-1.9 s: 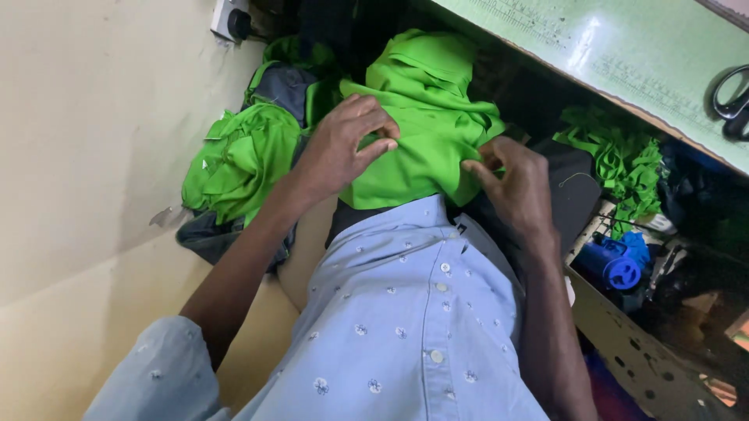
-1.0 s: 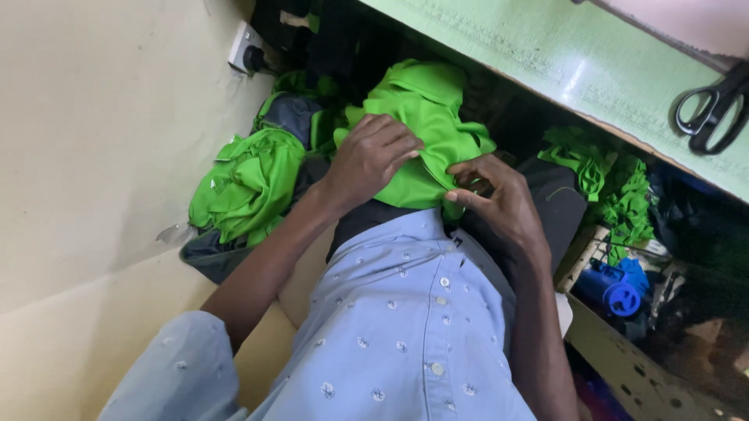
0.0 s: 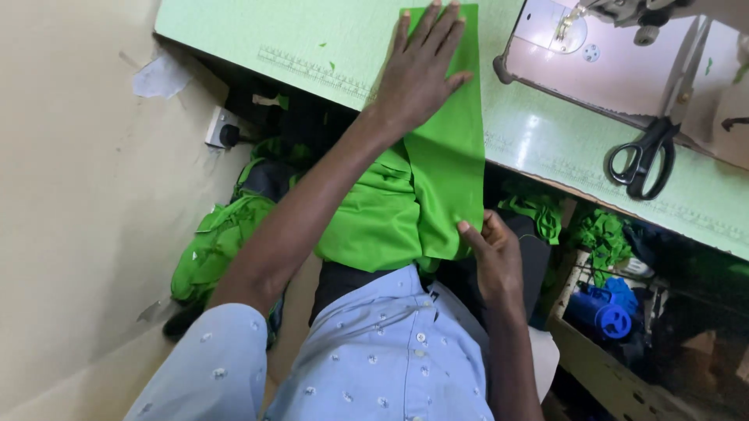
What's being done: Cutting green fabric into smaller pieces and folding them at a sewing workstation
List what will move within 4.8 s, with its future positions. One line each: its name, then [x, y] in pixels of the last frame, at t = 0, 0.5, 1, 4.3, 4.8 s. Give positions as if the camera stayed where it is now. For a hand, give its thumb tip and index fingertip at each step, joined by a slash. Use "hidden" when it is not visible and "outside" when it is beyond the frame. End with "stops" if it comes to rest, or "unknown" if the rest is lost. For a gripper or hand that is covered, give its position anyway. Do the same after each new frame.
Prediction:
green fabric piece: [447, 134] [443, 108] [425, 110] [464, 105] [450, 97]
left hand: [470, 60]/[463, 6] [444, 121]/[447, 66] [432, 192]/[441, 178] unknown
right hand: [461, 223]/[459, 215] [454, 215]/[464, 182] [461, 185]/[471, 145] [504, 129]/[497, 122] [500, 126]/[499, 122]

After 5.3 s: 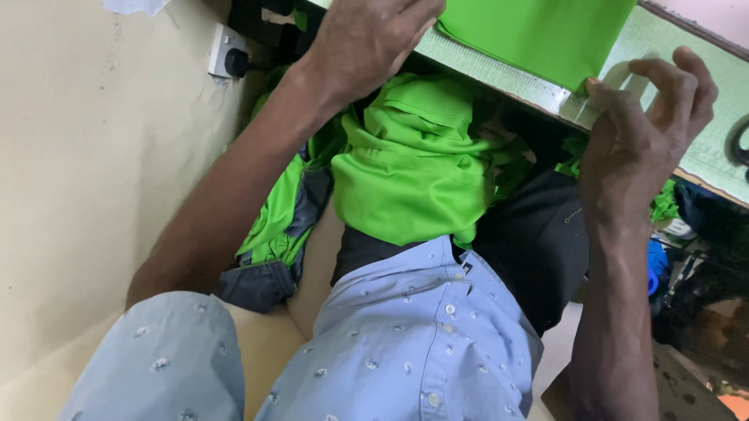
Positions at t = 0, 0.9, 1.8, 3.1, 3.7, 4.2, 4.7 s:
black-handled scissors: [741, 143] [534, 218] [463, 117] [469, 81] [560, 194] [490, 148] [481, 117]
green fabric piece: [532, 33] [582, 37] [577, 16] [582, 9] outside [480, 5] [474, 13]
left hand: [431, 19]/[445, 3] [504, 57]/[505, 46] [492, 53]/[487, 41] [488, 77]/[481, 78] outside [501, 25]/outside [499, 26]/outside
right hand: [601, 75]/[601, 86] [521, 280]/[496, 286] [471, 218]/[471, 240] [494, 196]/[490, 217] [535, 257]/[507, 269] [487, 244]/[462, 258] [475, 226]/[475, 243]

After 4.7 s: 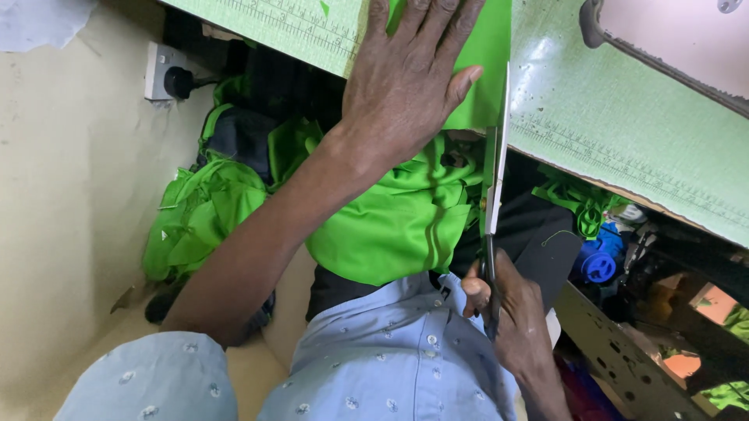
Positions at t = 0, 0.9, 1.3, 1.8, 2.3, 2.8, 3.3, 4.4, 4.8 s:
black-handled scissors: [491, 210] [495, 182] [490, 177] [487, 179] [491, 128] [507, 138] [513, 229] [563, 158] [720, 191]
green fabric piece: [462, 56] [458, 40] [456, 48] [445, 58] [443, 53] [436, 52] hidden [490, 73] [484, 67]
left hand: [487, 66]/outside [489, 24]/outside [490, 43]/outside [483, 60]/outside [481, 60]/outside [481, 45]/outside unknown
right hand: [469, 276]/[468, 285] [468, 243]/[470, 258] [462, 245]/[459, 257] [463, 241]/[458, 263] [461, 192]/[462, 216] [476, 196]/[464, 226] [480, 294]/[476, 299] [529, 229]/[579, 240] [663, 240]/[643, 248]

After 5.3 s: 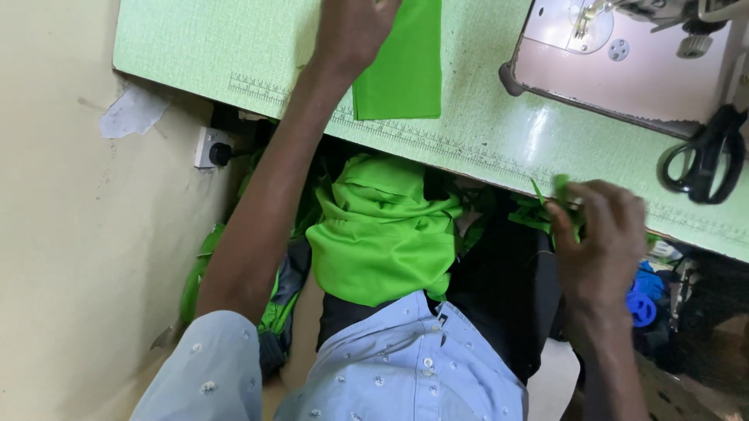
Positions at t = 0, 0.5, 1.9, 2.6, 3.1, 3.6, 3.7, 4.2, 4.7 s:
green fabric piece: [400, 58] [397, 42] outside outside hidden hidden hidden hidden hidden
left hand: [406, 7]/outside [388, 109]/[389, 92] outside outside outside outside stops
right hand: [555, 206]/[574, 194] [424, 141]/[431, 111] outside outside outside outside outside outside outside

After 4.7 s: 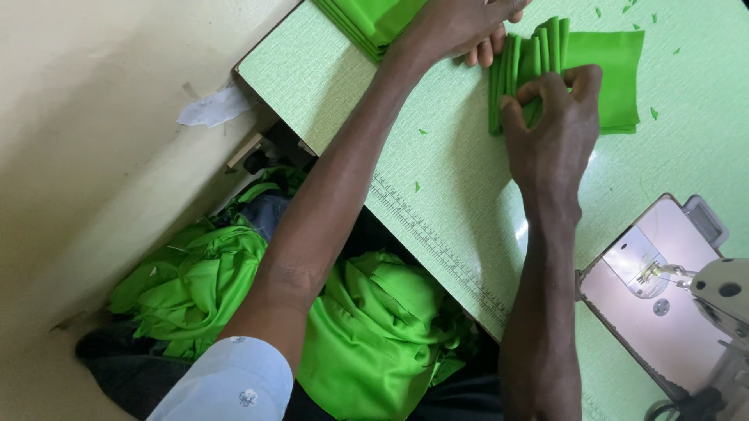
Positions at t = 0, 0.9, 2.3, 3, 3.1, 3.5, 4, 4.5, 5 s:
green fabric piece: hidden hidden [405, 370] outside outside [486, 332] [502, 375] [503, 326] [504, 251]
left hand: outside/[517, 29] outside/[510, 8] unknown
right hand: [507, 102]/[528, 99] [539, 106]/[554, 83] [470, 397]/[466, 384] outside outside outside/[459, 419] outside [489, 393]/[514, 368] [502, 324]/[511, 341]

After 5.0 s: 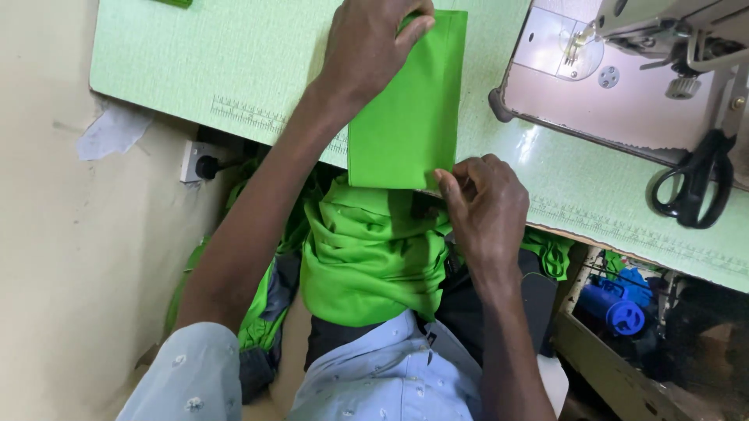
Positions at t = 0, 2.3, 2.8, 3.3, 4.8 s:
black-handled scissors: [714, 150] [714, 150] [714, 150] [714, 150] [694, 169]
green fabric piece: [407, 105] [434, 147] [435, 159] [433, 150] [494, 158]
left hand: [432, 21]/[429, 10] [348, 133]/[357, 123] [332, 128]/[320, 144] [324, 137]/[345, 124] [425, 159]/[425, 155]
right hand: [439, 173]/[455, 185] [517, 190]/[498, 177] [508, 187]/[494, 180] [503, 184]/[492, 178] [679, 179]/[690, 186]

